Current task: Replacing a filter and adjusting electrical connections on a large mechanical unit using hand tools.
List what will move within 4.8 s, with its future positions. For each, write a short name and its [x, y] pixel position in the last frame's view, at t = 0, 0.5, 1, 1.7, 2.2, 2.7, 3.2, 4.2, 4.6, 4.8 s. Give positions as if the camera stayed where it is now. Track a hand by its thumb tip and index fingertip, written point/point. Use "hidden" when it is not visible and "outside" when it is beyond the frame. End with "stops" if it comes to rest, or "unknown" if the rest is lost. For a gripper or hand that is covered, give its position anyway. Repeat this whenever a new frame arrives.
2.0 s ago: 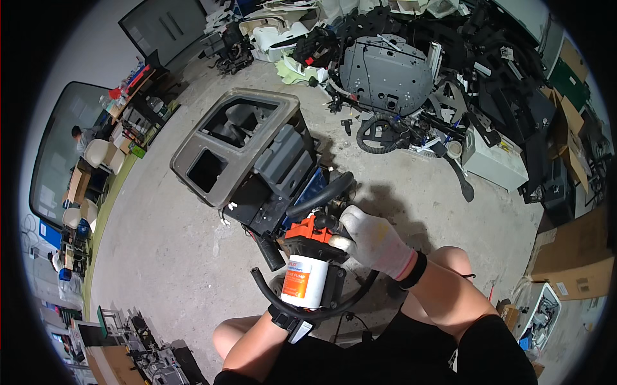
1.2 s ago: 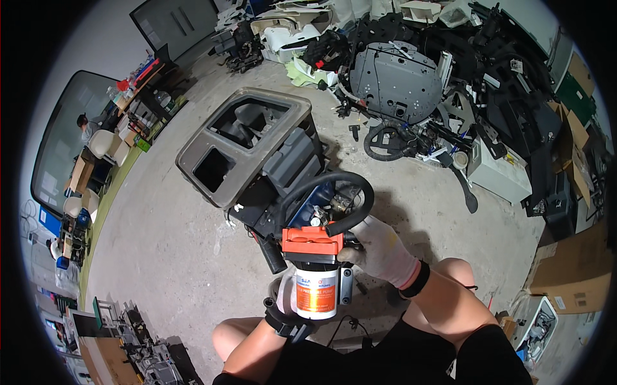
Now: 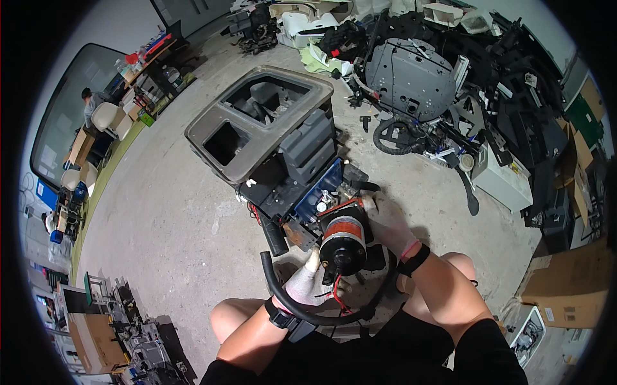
orange and white pump with black hoses: [343, 241] [332, 267] [337, 264] [326, 256] [312, 243] [322, 265] [330, 255] [334, 254] [333, 265] [342, 257]
left hand: [311, 251]/[346, 250] [322, 268]/[350, 257] [324, 272]/[356, 259] [331, 270]/[344, 249] [333, 268]/[318, 233] [339, 272]/[331, 239] [341, 269]/[338, 244] [281, 244]/[287, 228] [339, 265]/[342, 238] [327, 266]/[331, 265]
right hand: [367, 195]/[369, 201] [353, 233]/[357, 221] [355, 235]/[359, 217] [343, 263]/[351, 234] [360, 254]/[351, 223] [354, 256]/[340, 225] [360, 249]/[345, 227] [372, 246]/[350, 227] [356, 242]/[348, 222] [373, 222]/[364, 205]

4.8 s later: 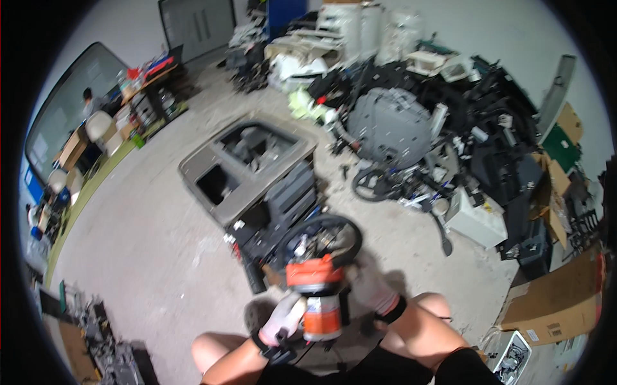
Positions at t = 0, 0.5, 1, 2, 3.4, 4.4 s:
orange and white pump with black hoses: [319, 296] [332, 297] [317, 291] [324, 297] [311, 298] [317, 295]
left hand: [306, 304]/[309, 304] [318, 305]/[320, 301] [296, 290]/[317, 287] [309, 297]/[320, 297] [308, 312]/[301, 280] [318, 313]/[303, 281]
right hand: [347, 266]/[339, 251] [359, 263]/[347, 252] [333, 283]/[338, 238] [339, 293]/[341, 251] [336, 291]/[323, 267] [331, 311]/[316, 296]

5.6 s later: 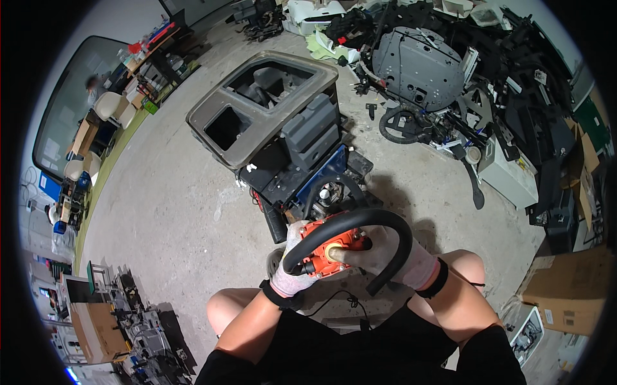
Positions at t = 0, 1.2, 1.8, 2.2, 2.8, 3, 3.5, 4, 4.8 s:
orange and white pump with black hoses: [333, 250] [333, 251] [335, 247] [337, 245] [361, 237] [389, 201] [495, 197] [473, 294] [481, 92]
left hand: [338, 266]/[319, 229] [342, 268]/[342, 230] [343, 260]/[346, 230] [345, 261]/[345, 236] [329, 249]/[329, 224] [276, 215]/[279, 205] [263, 201]/[261, 188] [269, 202]/[259, 185] [267, 205]/[255, 186]
right hand: [343, 269]/[334, 246] [367, 239]/[359, 209] [372, 219]/[363, 204] [364, 208]/[355, 203] [382, 213]/[387, 205] [392, 193]/[407, 183] [507, 182]/[515, 185] [475, 279]/[480, 277] [494, 145]/[497, 145]

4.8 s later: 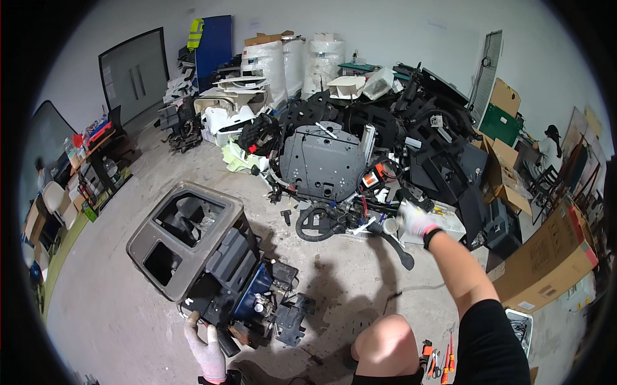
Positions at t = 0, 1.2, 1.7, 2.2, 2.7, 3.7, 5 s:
left hand: [210, 330]/[196, 315] [207, 273]/[190, 257] [170, 300]/[162, 289] [205, 301]/[207, 306] [191, 304]/[187, 293] [181, 298]/[187, 305] [169, 298]/[172, 296]
right hand: [398, 217]/[402, 214] [413, 378]/[412, 373] [407, 353]/[406, 349] [414, 340]/[413, 336] [413, 359]/[412, 357] [374, 376]/[372, 379] [399, 325]/[399, 330]

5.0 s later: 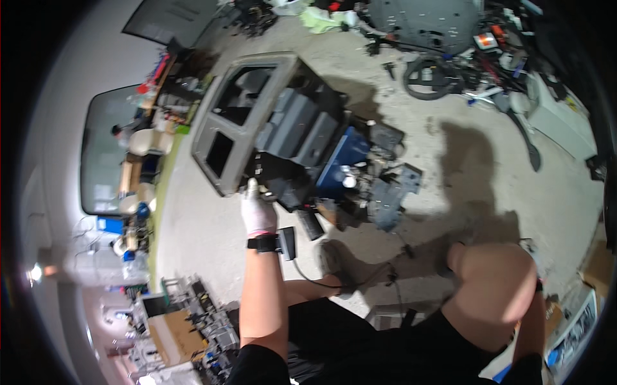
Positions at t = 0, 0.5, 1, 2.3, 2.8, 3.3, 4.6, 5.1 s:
black-handled scissors: hidden [526, 313] [546, 330] hidden [596, 252] [386, 118] [348, 185] [357, 183]
left hand: [250, 183]/[255, 179] [275, 168]/[279, 170] [303, 182]/[307, 180] [270, 177]/[274, 171] [293, 171]/[297, 165] [287, 181]/[298, 177] [310, 203]/[313, 199] [298, 184]/[303, 180]
right hand: [521, 242]/[519, 247] [481, 341]/[481, 347] [532, 351]/[533, 352] [508, 281]/[521, 271] [588, 268]/[591, 254] [317, 211]/[333, 187] [323, 222]/[327, 219] [324, 233]/[332, 222]

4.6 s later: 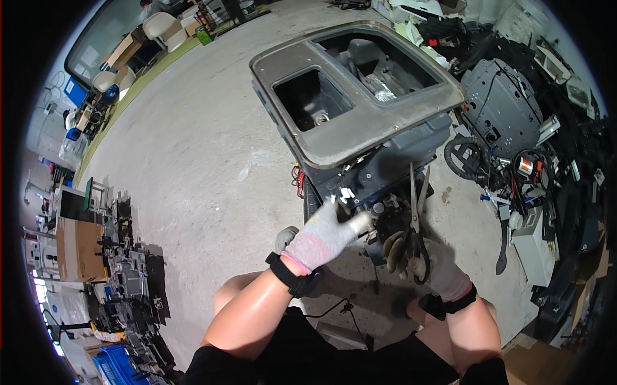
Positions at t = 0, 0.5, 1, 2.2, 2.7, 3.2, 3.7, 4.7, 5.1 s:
black-handled scissors: [416, 226] [418, 231] [390, 224] [379, 205] [372, 231] [373, 230] [373, 230] [367, 224] [368, 222]
left hand: [366, 221]/[351, 211] [358, 189]/[353, 183] [360, 198]/[359, 198] [346, 189]/[347, 183] [346, 188]/[344, 183] [346, 188]/[345, 182] [346, 188]/[345, 182] [348, 187]/[344, 181] [352, 187]/[351, 183]
right hand: [404, 262]/[395, 255] [401, 274]/[392, 258] [406, 248]/[390, 271] [395, 232]/[408, 217] [377, 256]/[369, 272] [382, 253]/[367, 272] [386, 249]/[366, 273] [368, 252]/[368, 264] [371, 252]/[364, 253]

